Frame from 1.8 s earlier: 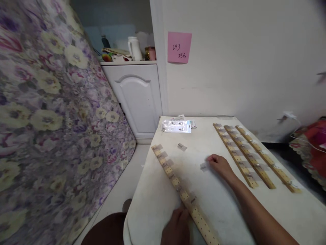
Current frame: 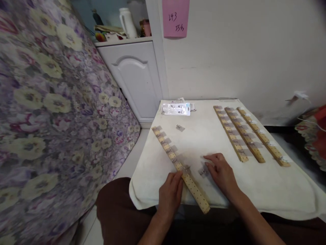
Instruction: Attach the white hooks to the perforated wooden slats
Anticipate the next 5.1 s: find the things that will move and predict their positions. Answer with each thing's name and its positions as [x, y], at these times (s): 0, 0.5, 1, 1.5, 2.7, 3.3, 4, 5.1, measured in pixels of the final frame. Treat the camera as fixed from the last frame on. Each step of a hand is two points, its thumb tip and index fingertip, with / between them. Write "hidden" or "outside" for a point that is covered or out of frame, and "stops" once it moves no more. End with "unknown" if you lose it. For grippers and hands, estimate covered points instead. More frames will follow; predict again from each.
clear adhesive hook: [187, 169] [188, 168] [188, 183] [187, 189] [188, 186] [185, 173] [183, 171] [184, 170]
left hand: [181, 182]/[184, 172] [179, 183]/[184, 174] [184, 188]/[185, 179] [185, 194]/[188, 176] [186, 191]/[186, 178] [179, 183]/[177, 173] [175, 189]/[182, 177] [179, 188]/[183, 176]
right hand: [208, 163]/[203, 157] [192, 167]/[187, 167] [193, 178]/[187, 178] [193, 179]/[185, 178] [194, 177]/[189, 174] [190, 169]/[187, 167] [189, 167]/[187, 166] [190, 167]/[187, 165]

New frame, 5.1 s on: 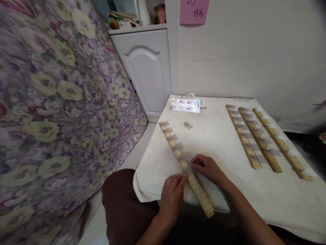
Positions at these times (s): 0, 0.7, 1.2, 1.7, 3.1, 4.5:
clear adhesive hook: hidden hidden hidden hidden [209, 174] [199, 181]
left hand: [182, 186]/[188, 175] [182, 187]/[188, 175] [183, 187]/[188, 176] [182, 186]/[189, 175] [180, 188]/[187, 177] [180, 194]/[189, 184]
right hand: [195, 166]/[193, 164] [196, 167]/[192, 165] [196, 167]/[193, 165] [191, 169]/[191, 165] [213, 167]/[209, 163] [206, 187]/[201, 176]

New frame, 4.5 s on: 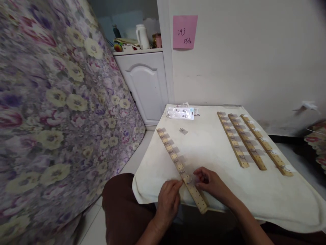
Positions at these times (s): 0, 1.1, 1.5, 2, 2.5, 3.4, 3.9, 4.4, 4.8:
left hand: [176, 193]/[184, 183] [179, 195]/[188, 185] [178, 196]/[188, 185] [180, 196]/[188, 186] [182, 195]/[188, 186] [182, 196]/[188, 185] [183, 195]/[188, 186] [183, 193]/[188, 186] [179, 195]/[186, 186]
right hand: [199, 186]/[195, 176] [201, 190]/[195, 181] [202, 190]/[196, 181] [202, 190]/[196, 181] [202, 190]/[196, 182] [198, 184]/[196, 180] [196, 183]/[196, 181] [195, 183]/[196, 181] [206, 193]/[208, 191]

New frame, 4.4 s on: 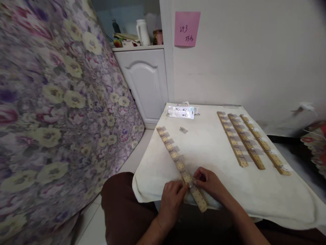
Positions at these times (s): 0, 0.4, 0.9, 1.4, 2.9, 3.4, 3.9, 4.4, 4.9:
clear adhesive hook: [193, 184] [187, 177] stops
clear adhesive hook: [183, 130] [183, 130] [183, 130] [183, 130] [181, 129] [197, 147] [195, 190] [196, 192] [196, 192]
left hand: [184, 191]/[189, 184] [180, 193]/[187, 185] [177, 191]/[184, 185] [175, 190]/[182, 184] [167, 175]/[170, 173] [168, 175]/[172, 171] [175, 193]/[178, 189] [178, 203]/[189, 190] [179, 202]/[191, 189]
right hand: [196, 182]/[196, 179] [207, 192]/[208, 190] [204, 211]/[206, 208] [201, 207]/[202, 203] [184, 133]/[185, 131] [202, 145]/[202, 149] [197, 184]/[198, 183] stops

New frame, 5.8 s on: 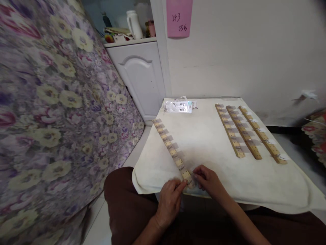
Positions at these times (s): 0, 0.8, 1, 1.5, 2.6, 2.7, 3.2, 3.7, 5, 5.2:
clear adhesive hook: [183, 168] [183, 168] [183, 168] [183, 168] [183, 168] [183, 168] [183, 168] [180, 167] [177, 168] [176, 168]
clear adhesive hook: [192, 183] [191, 182] [191, 181] [190, 180] [190, 181] [190, 181] [190, 181] [187, 181] [184, 182] [182, 182]
left hand: [177, 193]/[187, 181] [178, 190]/[187, 182] [178, 190]/[187, 182] [177, 190]/[186, 183] [179, 189]/[183, 183] [180, 188]/[182, 181] [181, 176]/[182, 174] [181, 176]/[183, 176] [176, 176]/[178, 173] [176, 175]/[177, 171]
right hand: [196, 176]/[195, 175] [192, 178]/[193, 174] [192, 177]/[193, 174] [196, 174]/[195, 170] [193, 189]/[196, 187] [193, 189]/[196, 187] [193, 188]/[195, 187] [192, 189]/[189, 187] [187, 189]/[183, 183] [185, 189]/[181, 183]

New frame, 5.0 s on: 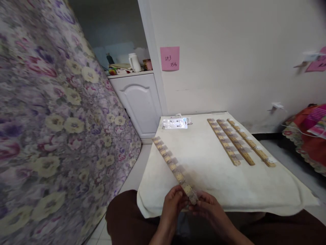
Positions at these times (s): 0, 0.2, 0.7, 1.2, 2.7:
perforated wooden slat: [174, 169] [173, 169] [176, 168] [203, 156] [215, 142]
clear adhesive hook: [177, 171] [176, 171] [178, 171] [206, 159] [216, 144]
clear adhesive hook: [184, 182] [182, 183] [186, 185] [211, 172] [219, 153]
clear adhesive hook: [193, 196] [191, 197] [193, 201] [216, 188] [222, 164]
left hand: [184, 190]/[185, 188] [184, 189]/[184, 186] [189, 194]/[187, 189] [214, 182]/[212, 177] [221, 164]/[220, 162]

